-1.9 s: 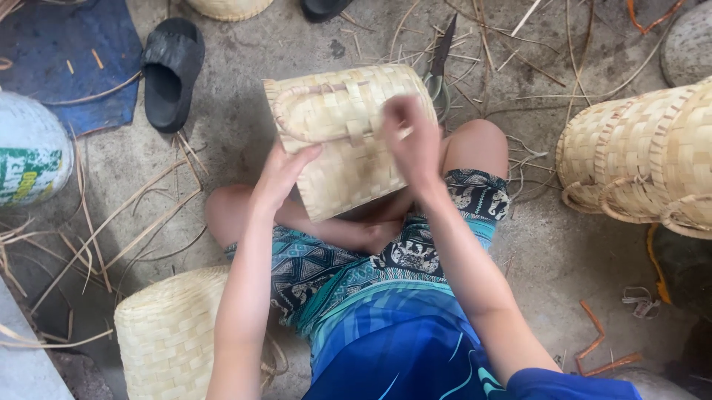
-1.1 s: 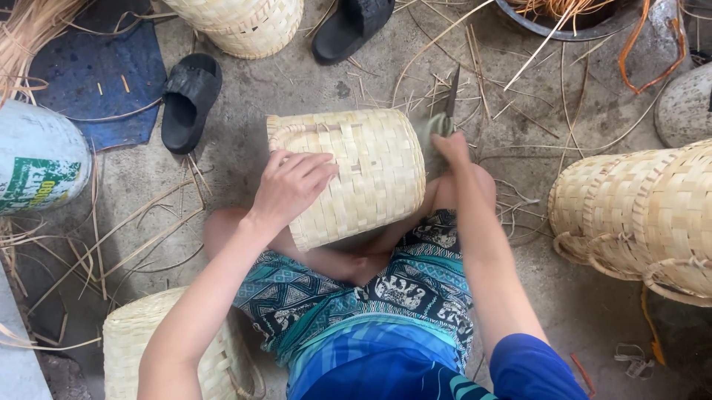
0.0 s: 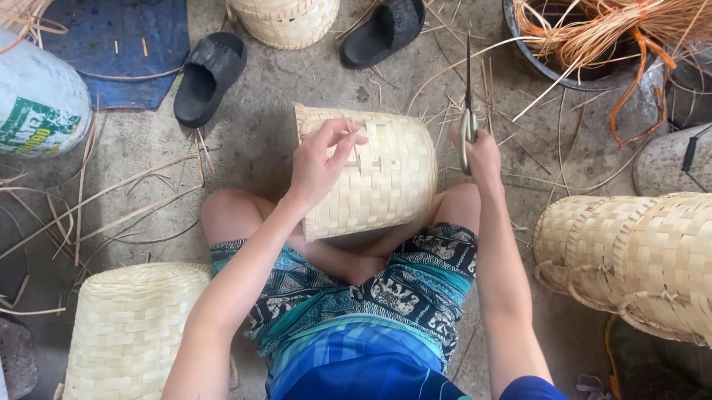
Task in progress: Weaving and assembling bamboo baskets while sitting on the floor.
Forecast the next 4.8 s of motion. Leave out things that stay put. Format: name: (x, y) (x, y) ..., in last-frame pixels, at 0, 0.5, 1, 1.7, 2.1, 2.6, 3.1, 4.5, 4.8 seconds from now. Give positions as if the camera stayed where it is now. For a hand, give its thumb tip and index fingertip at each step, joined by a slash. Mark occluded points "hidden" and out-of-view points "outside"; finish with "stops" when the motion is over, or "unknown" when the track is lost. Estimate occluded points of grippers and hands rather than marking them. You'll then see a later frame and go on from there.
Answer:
woven bamboo basket with handles: (365, 170) (369, 169) (370, 164) (371, 166) (374, 171) (378, 176) (375, 159) (370, 169) (378, 161)
large metal scissors: (468, 111) (465, 137) stops
thin bamboo binding strip: (356, 131) (357, 140) (359, 165) (354, 165) (365, 159) (378, 159) (374, 119) (382, 129) (395, 120)
left hand: (353, 137)/(353, 130) (357, 152)/(353, 132) (339, 169)/(345, 168) (341, 172)/(350, 167) (349, 167)/(364, 165) (363, 169)/(375, 164) (366, 176)/(375, 165) (360, 183)/(361, 169) (373, 184)/(384, 173)
right hand: (453, 136)/(464, 141) (362, 148)/(358, 129) (369, 179)/(374, 173) (363, 171)/(370, 170) (371, 162)/(378, 160) (385, 161)/(394, 159) (366, 206)/(364, 206) (378, 194)/(371, 189) (385, 179)/(382, 165)

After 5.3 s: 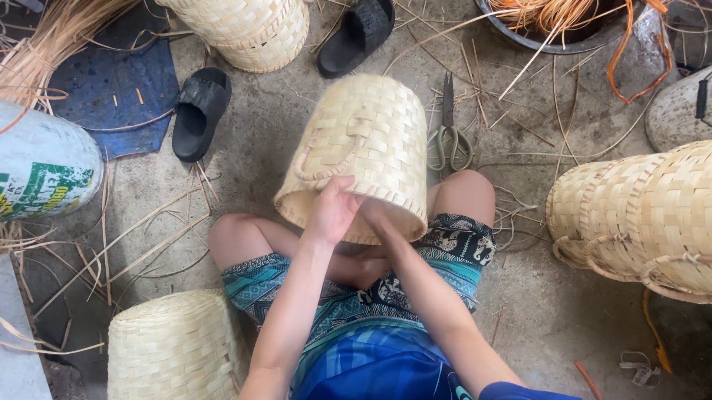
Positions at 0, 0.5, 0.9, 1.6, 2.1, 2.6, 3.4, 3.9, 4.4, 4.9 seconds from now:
woven bamboo basket with handles: (356, 156) (331, 201) (351, 191) (356, 191) (357, 194) (335, 140) (349, 176) (355, 174) (345, 172) (343, 168)
thin bamboo binding strip: (360, 124) (359, 204) (368, 155) (351, 155) (350, 161) (366, 134) (362, 185) hidden hidden hidden
left hand: (349, 176)/(360, 153) (316, 146)/(330, 139) (318, 103)/(322, 111) (318, 107)/(329, 127) (329, 117)/(338, 130) (330, 174)/(341, 151) (350, 111)/(360, 109) (351, 104)/(348, 101) (334, 97)/(332, 96) (331, 103)/(334, 102)
right hand: (362, 183)/(361, 174) (372, 225)/(370, 214) (374, 173)/(366, 163) (351, 149)/(352, 150) (348, 147)/(346, 144) (382, 166)/(380, 145) (357, 188)/(360, 184) (353, 171)/(363, 146) (350, 139)/(347, 142) (349, 139)/(343, 139)

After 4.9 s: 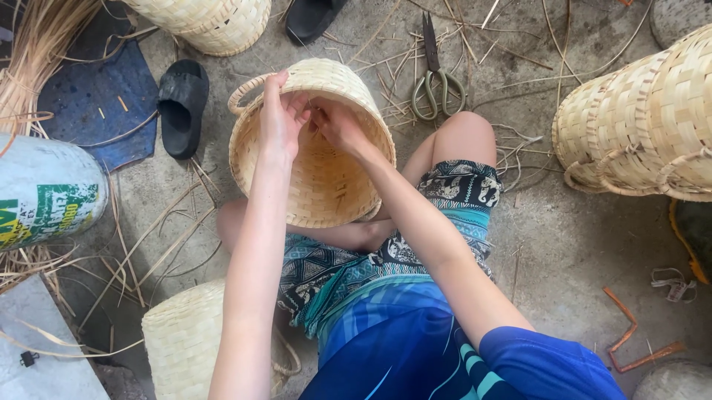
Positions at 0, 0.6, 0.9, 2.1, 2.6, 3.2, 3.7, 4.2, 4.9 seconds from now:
woven bamboo basket with handles: (313, 142) (303, 143) (326, 125) (312, 231) (301, 213) (313, 208) (326, 209) stops
thin bamboo binding strip: hidden (303, 77) (327, 120) (341, 289) (363, 322) (397, 314) (385, 294) (366, 305) (363, 306)
left hand: (281, 76)/(289, 75) (291, 101)/(304, 90) (288, 154)/(311, 132) (306, 205)/(312, 162) (326, 267)/(318, 183) (338, 255)/(337, 186) (337, 246)/(338, 254) (322, 236)/(338, 232) (327, 203)/(341, 201)
right hand: (313, 112)/(307, 113) (320, 160)/(318, 152) (345, 148)/(340, 129) (313, 100)/(325, 114) (350, 200)/(358, 207) (348, 195)/(346, 195) (346, 216)/(342, 206) (321, 189)/(333, 195) (381, 217)/(383, 207)

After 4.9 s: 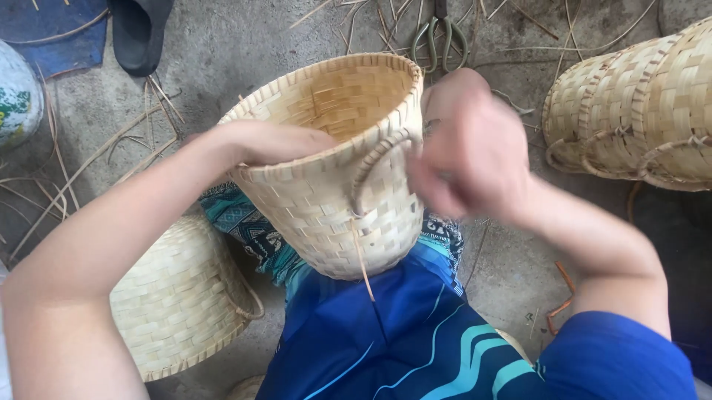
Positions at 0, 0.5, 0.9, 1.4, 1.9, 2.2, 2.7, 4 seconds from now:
woven bamboo basket with handles: (336, 164) (334, 164) (330, 180) (328, 168) (343, 162) (348, 162) (352, 171) (340, 153)
thin bamboo binding strip: (363, 261) (357, 270) (412, 250) (454, 203) (392, 281) (382, 275) (353, 257) (311, 100)
left hand: (339, 152)/(349, 154) (336, 192)/(304, 187) (355, 181)/(349, 189) (349, 179)/(356, 187) (344, 181)/(342, 187) (345, 181)/(346, 188) (344, 175)/(363, 108) (349, 208)/(360, 134)
right hand: (407, 171)/(410, 161) (364, 244)/(348, 230) (428, 254)/(427, 252) (524, 171)/(521, 158) (408, 233)/(418, 255) (397, 234)/(405, 248) (370, 102)/(377, 104) (340, 129)/(357, 127)

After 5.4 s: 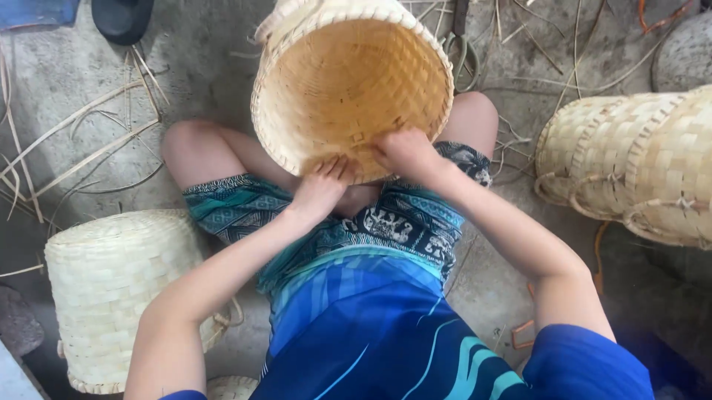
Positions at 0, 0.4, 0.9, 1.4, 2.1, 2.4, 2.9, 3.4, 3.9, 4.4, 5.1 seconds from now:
woven bamboo basket with handles: (352, 89) (354, 88) (359, 86) (354, 80) (367, 71) (277, 49) (287, 55) (380, 109) (377, 105) (366, 102) (356, 97)
thin bamboo binding strip: (367, 144) (366, 147) (364, 147) (362, 142) (349, 124) (342, 115) (356, 146) (358, 165) (357, 161) (367, 153) (360, 154)
left hand: (340, 183)/(348, 162) (344, 179)/(348, 160) (344, 182)/(349, 159) (343, 179)/(349, 154) (351, 180)/(356, 155) (310, 126)/(316, 109) (337, 127)/(327, 115) (352, 196)/(355, 184) (353, 193)/(355, 184) (353, 193)/(354, 184) (353, 187)/(355, 176)
right hand: (377, 150)/(379, 147) (385, 157)/(385, 155) (386, 158)/(385, 156) (385, 155)/(384, 150) (368, 138)/(372, 136) (374, 107)/(385, 100) (368, 168)/(375, 167) (353, 157)/(360, 157) (357, 166)/(354, 166) (372, 156)/(368, 156) (359, 152)/(368, 155)

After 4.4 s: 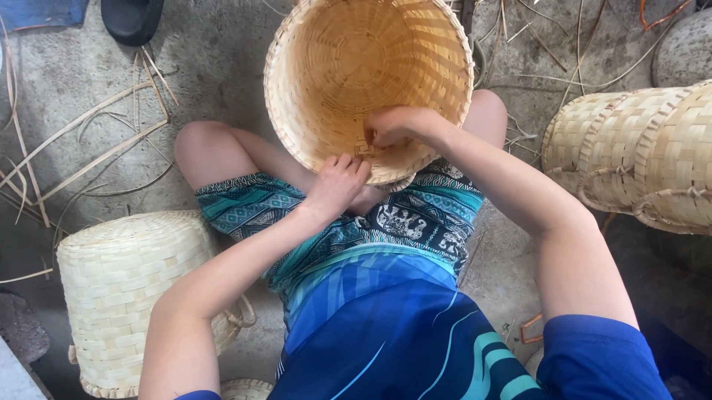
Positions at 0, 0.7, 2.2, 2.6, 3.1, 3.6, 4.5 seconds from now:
woven bamboo basket with handles: (368, 87) (359, 82) (333, 69) (383, 112) (391, 106) (373, 111) (373, 131)
thin bamboo binding strip: (369, 140) (363, 141) (391, 124) (377, 134) (424, 149) (417, 131) (376, 166)
left hand: (356, 180)/(358, 171) (357, 174)/(359, 164) (354, 128)/(360, 115) (360, 134)/(366, 118) (371, 139)/(380, 129) (347, 134)/(356, 118) (339, 160)/(359, 134)
right hand: (375, 143)/(371, 144) (362, 139)/(370, 142) (403, 97)/(408, 87) (383, 145)/(398, 147) (443, 152)/(460, 180) (433, 155)/(421, 144) (419, 181)/(392, 158)

